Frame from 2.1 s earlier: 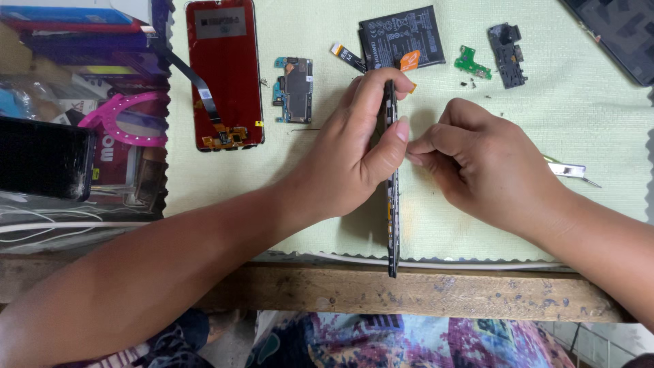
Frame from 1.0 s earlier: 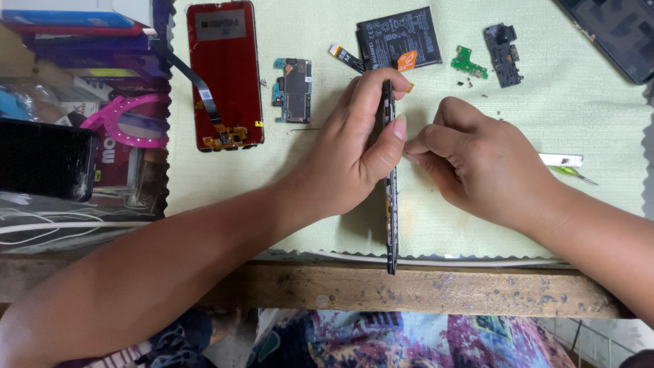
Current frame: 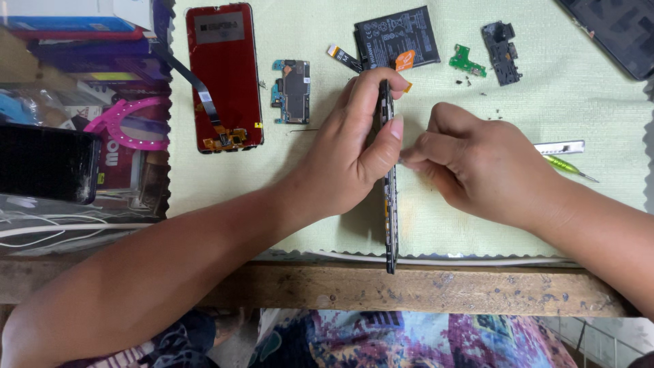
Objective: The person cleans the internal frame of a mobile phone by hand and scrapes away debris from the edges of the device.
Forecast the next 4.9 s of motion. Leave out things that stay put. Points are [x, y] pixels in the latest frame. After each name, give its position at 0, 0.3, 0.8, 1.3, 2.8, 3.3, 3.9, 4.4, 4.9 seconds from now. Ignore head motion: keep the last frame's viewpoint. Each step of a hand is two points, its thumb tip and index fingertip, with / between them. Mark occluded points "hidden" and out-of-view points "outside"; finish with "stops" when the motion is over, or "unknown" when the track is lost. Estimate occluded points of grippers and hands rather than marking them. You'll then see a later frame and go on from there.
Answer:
black phone inner frame: [388, 178] [390, 177] [390, 177] [391, 179] [387, 179] [389, 177] [387, 179] [387, 178] [387, 161]
silver utility knife: [550, 148] [552, 151] [553, 156] [563, 139] [545, 120] [552, 134] [553, 169] [569, 158] [572, 164]
left hand: [400, 122]/[397, 90] [399, 123]/[397, 90] [398, 123]/[396, 91] [403, 124]/[397, 92] [397, 124]/[397, 84] [400, 124]/[397, 90] [397, 125]/[398, 86] [399, 124]/[396, 92] [380, 95]/[392, 53]
right hand: [415, 171]/[415, 161] [416, 168]/[414, 160] [418, 164]/[416, 154] [426, 142]/[420, 127] [419, 138]/[412, 118] [431, 159]/[417, 139] [434, 202]/[406, 175] [431, 167]/[420, 154] [431, 166]/[425, 148]

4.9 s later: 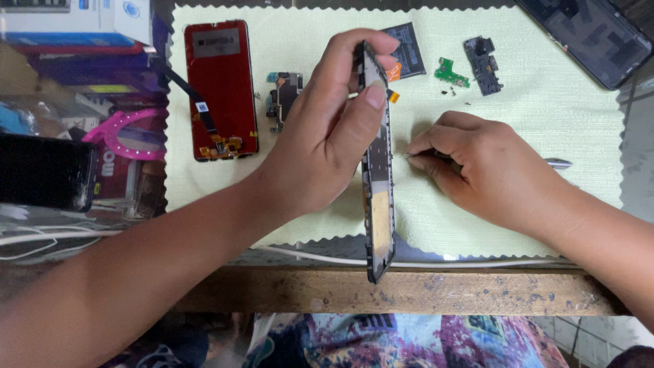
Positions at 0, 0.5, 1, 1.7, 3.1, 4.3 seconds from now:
black phone inner frame: [378, 164] [386, 144] [390, 146] stops
silver utility knife: [554, 164] [625, 195] [549, 151] [550, 153] [540, 155] [553, 159]
left hand: [369, 100]/[379, 61] [405, 83]/[406, 56] [402, 94]/[403, 52] [404, 93]/[400, 60] [400, 91]/[397, 63] [400, 93]/[397, 65]
right hand: [421, 169]/[414, 152] [443, 181]/[441, 154] [415, 139]/[411, 128] [414, 142]/[409, 135] [410, 170]/[404, 161] [424, 167]/[413, 157]

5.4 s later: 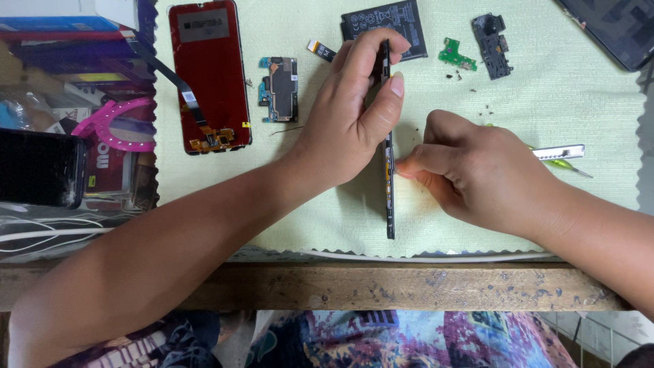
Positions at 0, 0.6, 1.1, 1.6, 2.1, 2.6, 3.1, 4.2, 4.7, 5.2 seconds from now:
silver utility knife: [550, 153] [567, 139] [624, 155] [556, 159] [556, 160] [558, 194] [569, 180] [562, 182] [557, 178] [556, 184]
right hand: [411, 179]/[404, 169] [426, 157]/[422, 140] [480, 169]/[440, 145] [418, 155]/[409, 141] [429, 173]/[405, 158] [433, 229]/[410, 207] [414, 177]/[409, 169] [414, 176]/[408, 167] [416, 186]/[407, 177] [418, 202]/[403, 194]

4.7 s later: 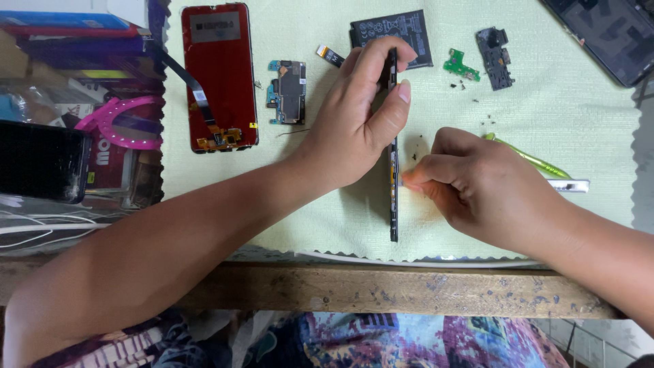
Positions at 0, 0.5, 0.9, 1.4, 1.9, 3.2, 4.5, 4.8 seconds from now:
silver utility knife: [561, 185] [560, 191] [561, 201] [562, 201] [560, 211] [557, 204] [553, 194] [554, 206]
right hand: [420, 190]/[412, 180] [422, 206]/[408, 197] [429, 206]/[413, 193] [424, 228]/[406, 215] [424, 215]/[410, 202] [425, 214]/[417, 199] [441, 229]/[412, 209] [421, 218]/[418, 209]

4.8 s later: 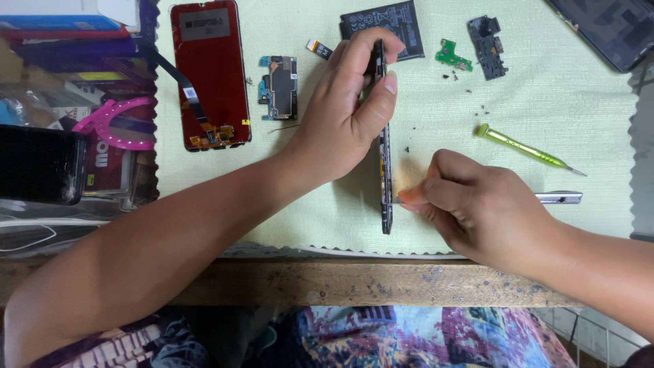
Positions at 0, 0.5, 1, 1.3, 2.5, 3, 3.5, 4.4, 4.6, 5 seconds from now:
black phone inner frame: [384, 138] [385, 138] [385, 138] [384, 137] [395, 111] [362, 97] [376, 101] stops
silver utility knife: [552, 197] [547, 191] [550, 192] [546, 193] [613, 180] [600, 171] [568, 165] [556, 159] [558, 161] [572, 158]
left hand: [396, 80]/[394, 53] [396, 78]/[394, 51] [397, 79]/[395, 51] [396, 78]/[394, 52] [422, 168]/[395, 13] [398, 170]/[385, 44] [423, 178]/[394, 57] [424, 205]/[386, 58] [421, 210]/[385, 58] [417, 207]/[387, 66]
right hand: [418, 212]/[415, 203] [422, 217]/[407, 205] [432, 216]/[412, 202] [415, 214]/[417, 207] [465, 174]/[449, 154] [444, 202]/[424, 188] [437, 162]/[414, 142] [422, 169]/[411, 151] [417, 167]/[413, 155] [427, 168]/[419, 148]

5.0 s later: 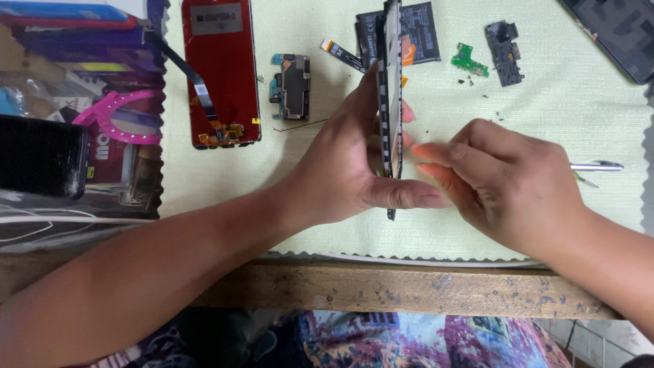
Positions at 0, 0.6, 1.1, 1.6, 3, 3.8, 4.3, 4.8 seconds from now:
black phone inner frame: [390, 107] [402, 107] [396, 107] [396, 107] [414, 108] [408, 104] [406, 105] [402, 99]
silver utility knife: [586, 167] [574, 168] [568, 167] [569, 171] [569, 171] [573, 168] [580, 168] [586, 169]
left hand: [430, 212]/[402, 70] [410, 202]/[409, 73] [417, 196]/[404, 67] [419, 198]/[391, 55] [413, 221]/[411, 63] [420, 213]/[415, 43] [415, 214]/[413, 44] [419, 208]/[426, 25]
right hand: [437, 174]/[430, 153] [431, 187]/[419, 167] [431, 185]/[425, 167] [429, 183]/[417, 159] [431, 167]/[428, 146] [434, 178]/[423, 145] [435, 165]/[431, 144] [431, 166]/[428, 149]

